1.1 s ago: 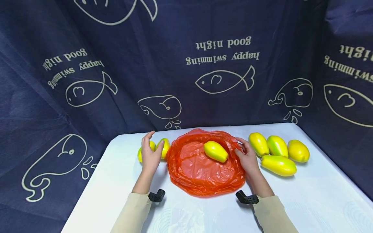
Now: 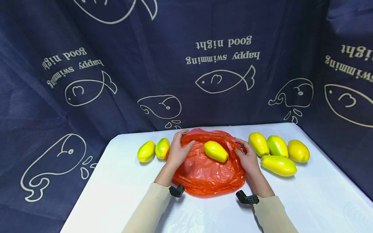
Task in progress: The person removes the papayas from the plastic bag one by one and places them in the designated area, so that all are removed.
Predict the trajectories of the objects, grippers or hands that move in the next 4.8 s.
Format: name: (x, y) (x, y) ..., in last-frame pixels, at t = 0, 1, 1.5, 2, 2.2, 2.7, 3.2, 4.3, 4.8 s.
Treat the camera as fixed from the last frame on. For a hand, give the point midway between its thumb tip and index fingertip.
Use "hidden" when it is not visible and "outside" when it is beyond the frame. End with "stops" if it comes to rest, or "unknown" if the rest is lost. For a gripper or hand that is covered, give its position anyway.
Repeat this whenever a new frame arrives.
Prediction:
yellow-green papaya: (216, 151) (216, 151) (216, 151) (216, 152) (217, 152) (218, 153) (216, 153) (204, 150) (195, 150)
left hand: (192, 136) (215, 147) (214, 148) (213, 148) (212, 149) (214, 152) (213, 152) (200, 149) (190, 149)

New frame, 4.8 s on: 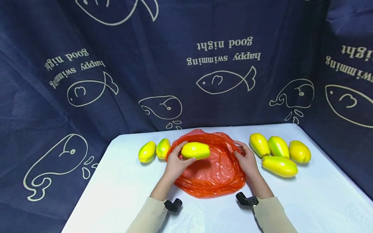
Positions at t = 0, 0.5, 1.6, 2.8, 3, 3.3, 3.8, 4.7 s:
yellow-green papaya: (196, 151) (184, 151) (164, 160) (159, 166) (158, 165) (157, 166) (155, 166) (154, 166)
left hand: (191, 149) (179, 150) (160, 161) (154, 165) (153, 166) (152, 166) (150, 166) (148, 167)

